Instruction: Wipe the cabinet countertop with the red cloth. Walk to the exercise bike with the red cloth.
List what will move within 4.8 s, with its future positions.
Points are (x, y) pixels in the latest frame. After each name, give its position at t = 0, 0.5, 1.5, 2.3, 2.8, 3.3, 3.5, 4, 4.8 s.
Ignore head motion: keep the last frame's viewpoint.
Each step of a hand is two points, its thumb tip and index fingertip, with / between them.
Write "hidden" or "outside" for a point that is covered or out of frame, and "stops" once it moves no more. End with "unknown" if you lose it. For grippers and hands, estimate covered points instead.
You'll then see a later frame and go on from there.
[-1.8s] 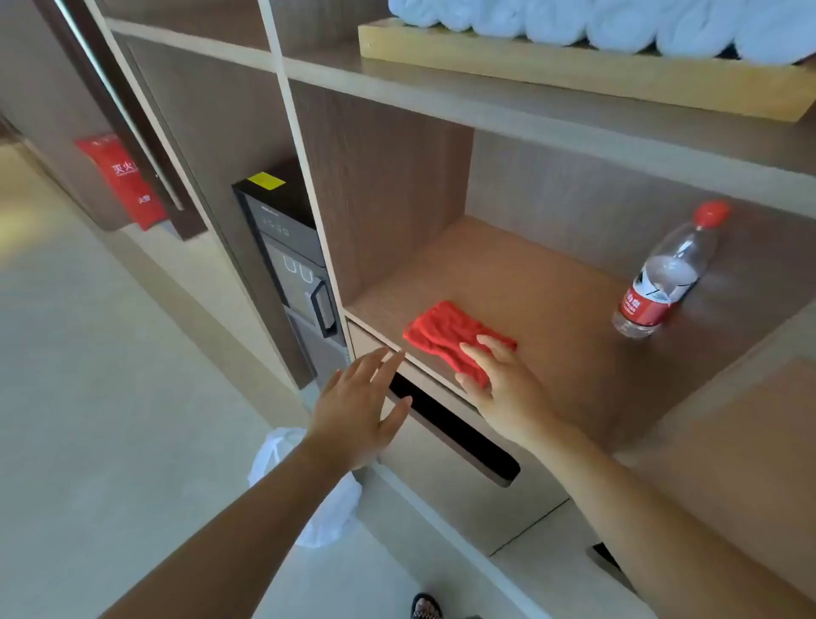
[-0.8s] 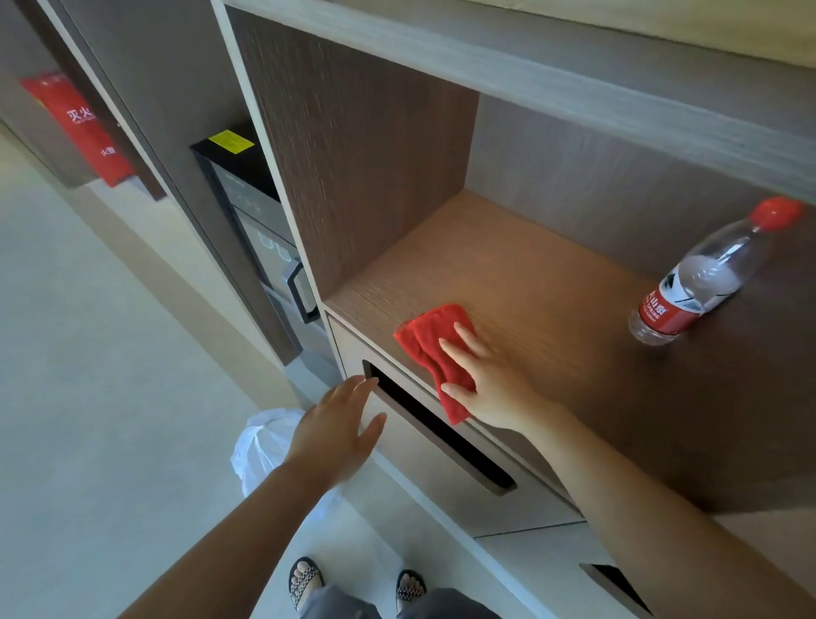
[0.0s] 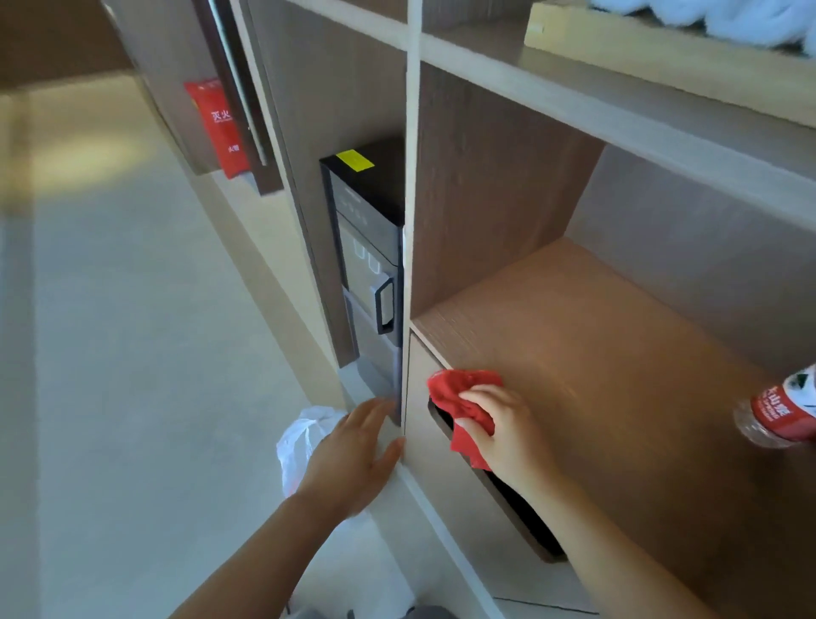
red cloth: (464, 406) (69, 497) outside hidden hidden hidden hidden hidden hidden
left hand: (401, 430)/(397, 390) outside outside unknown
right hand: (458, 418)/(458, 397) (63, 498)/(65, 476) outside unknown

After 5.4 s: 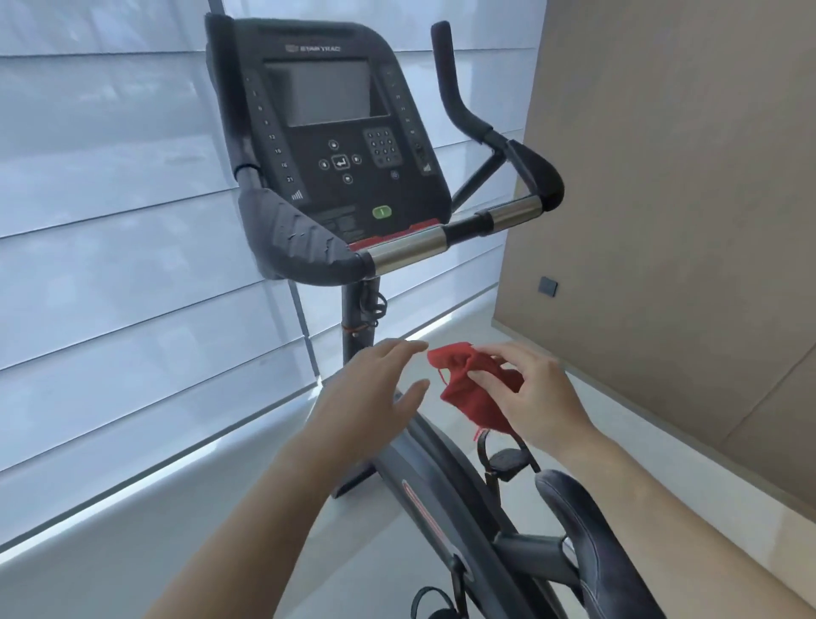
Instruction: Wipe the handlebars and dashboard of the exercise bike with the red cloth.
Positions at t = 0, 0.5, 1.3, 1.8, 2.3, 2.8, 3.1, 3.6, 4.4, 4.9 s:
red cloth: (473, 384) (457, 191) (445, 240) (446, 233) (455, 240) (446, 244) (470, 217) (493, 222) (502, 218) (476, 226)
left hand: (432, 374)/(434, 332) (419, 205)/(420, 174) (430, 225)/(413, 219) (428, 228)/(408, 242) (426, 235)/(410, 236) (427, 236)/(414, 233) (426, 235)/(415, 231) (458, 221)/(449, 215) (465, 222)/(455, 221) (455, 233)/(447, 216)
right hand: (469, 374)/(467, 352) (459, 180)/(459, 163) (448, 225)/(440, 219) (452, 209)/(441, 217) (458, 223)/(448, 216) (452, 244)/(441, 217) (475, 198)/(462, 193) (495, 201)/(488, 203) (507, 198)/(497, 201) (479, 205)/(468, 209)

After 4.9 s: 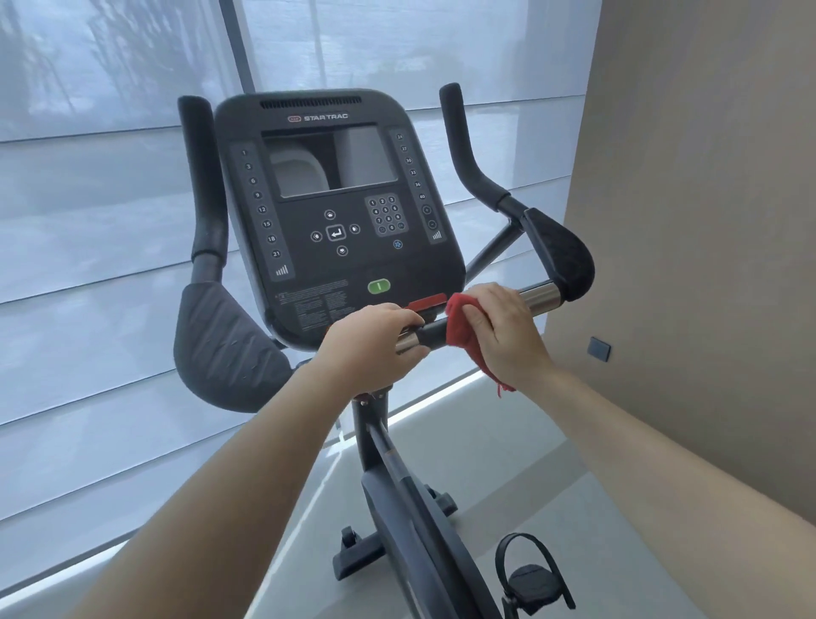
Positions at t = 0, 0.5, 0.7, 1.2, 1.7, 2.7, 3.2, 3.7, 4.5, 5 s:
red cloth: (464, 328) (354, 363) (355, 366) (328, 385) (351, 372) (368, 365) (356, 357) (250, 375) (252, 387) (228, 374)
left hand: (430, 342)/(426, 315) (308, 339)/(312, 324) (289, 345)/(303, 355) (277, 346)/(282, 366) (284, 339)/(282, 364) (283, 344)/(283, 362) (229, 338)/(249, 332) (193, 347)/(216, 307) (174, 358)/(228, 312) (159, 317)/(229, 293)
right hand: (466, 303)/(457, 305) (350, 348)/(351, 342) (356, 336)/(356, 334) (324, 348)/(329, 351) (349, 344)/(352, 340) (370, 340)/(366, 334) (361, 301)/(359, 326) (242, 361)/(267, 331) (245, 358)/(259, 339) (217, 340)/(252, 318)

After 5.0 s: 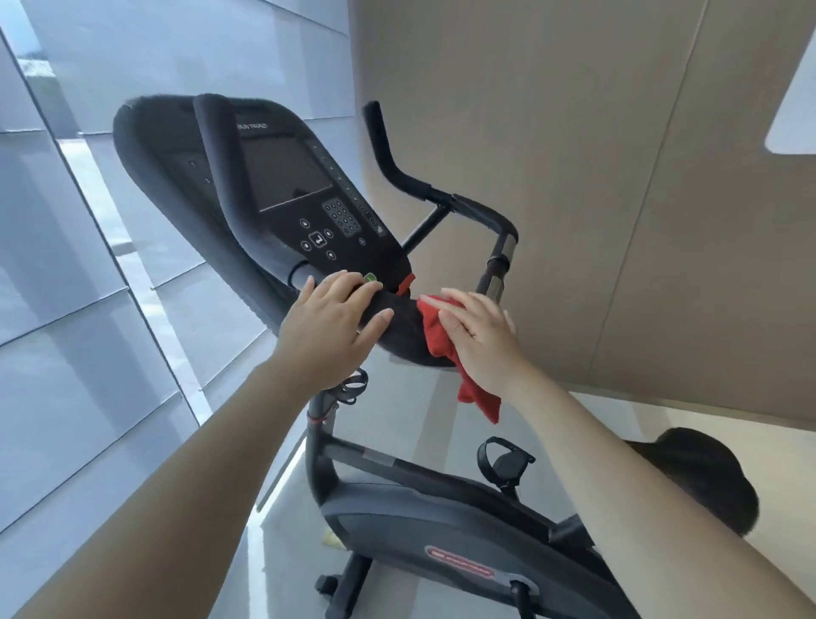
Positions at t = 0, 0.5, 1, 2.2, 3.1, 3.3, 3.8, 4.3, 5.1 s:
red cloth: (445, 340) (438, 340) (453, 263) (450, 321) (461, 329) (429, 269) (403, 321) (435, 327) (361, 300)
left hand: (390, 308)/(378, 285) (388, 304)/(377, 286) (386, 308)/(380, 288) (386, 307)/(382, 289) (381, 307)/(386, 282) (350, 288)/(352, 270) (342, 281)/(337, 292) (337, 283)/(336, 291) (313, 264)/(316, 264)
right hand: (446, 307)/(423, 295) (432, 317)/(422, 294) (451, 195)/(435, 177) (449, 315)/(435, 305) (452, 333)/(439, 309) (420, 265)/(413, 239) (386, 329)/(388, 302) (425, 326)/(418, 305) (343, 297)/(343, 277)

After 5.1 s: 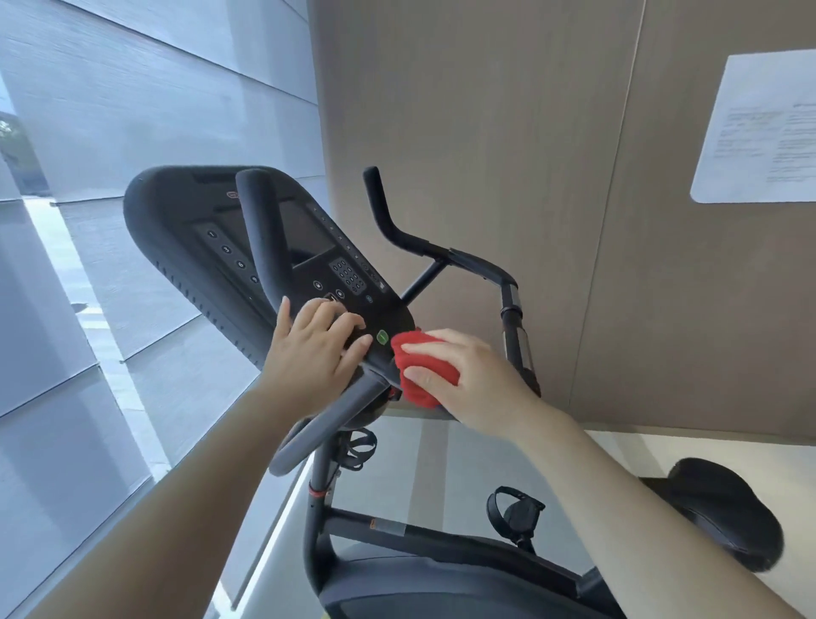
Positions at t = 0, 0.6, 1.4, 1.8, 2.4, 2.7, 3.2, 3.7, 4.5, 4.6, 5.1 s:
red cloth: (425, 368) (401, 368) (451, 385) (412, 361) (434, 358) (467, 369) (496, 375) (531, 389) (512, 391) (511, 399) (437, 395)
left hand: (366, 333)/(358, 330) (359, 337)/(355, 338) (360, 337)/(357, 336) (359, 337)/(359, 335) (409, 358)/(394, 349) (405, 360)/(392, 349) (399, 358)/(383, 352) (403, 357)/(387, 352) (406, 353)/(386, 353) (406, 354)/(387, 353) (359, 332)/(365, 331)
right hand: (409, 366)/(400, 344) (385, 375)/(386, 339) (437, 379)/(427, 362) (396, 348)/(394, 333) (423, 340)/(407, 335) (459, 356)/(439, 344) (489, 373)/(468, 359) (526, 389)/(507, 365) (509, 372)/(500, 367) (507, 381)/(499, 372) (418, 400)/(428, 361)

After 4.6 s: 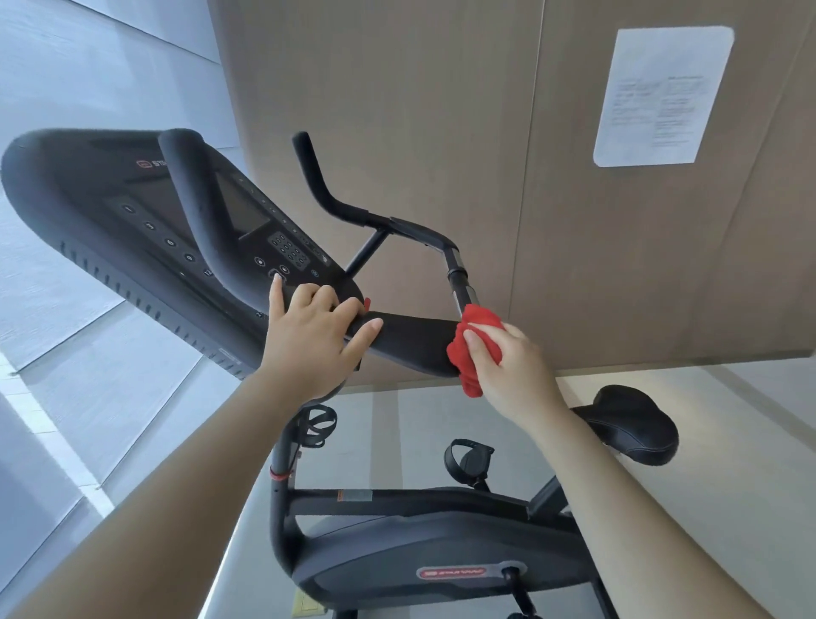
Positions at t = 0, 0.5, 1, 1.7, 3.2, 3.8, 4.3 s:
red cloth: (474, 347) (409, 351) (410, 331) (436, 330) (339, 296) (358, 310) (324, 295)
left hand: (374, 317)/(350, 320) (324, 300)/(326, 301) (322, 300)/(320, 308) (344, 292)/(332, 293) (349, 286)/(345, 282) (372, 301)/(363, 300) (333, 283)/(329, 276)
right hand: (470, 331)/(461, 325) (392, 358)/(396, 321) (398, 315)/(388, 303) (443, 288)/(408, 291) (415, 308)/(394, 308) (417, 309)/(400, 320) (381, 313)/(371, 306)

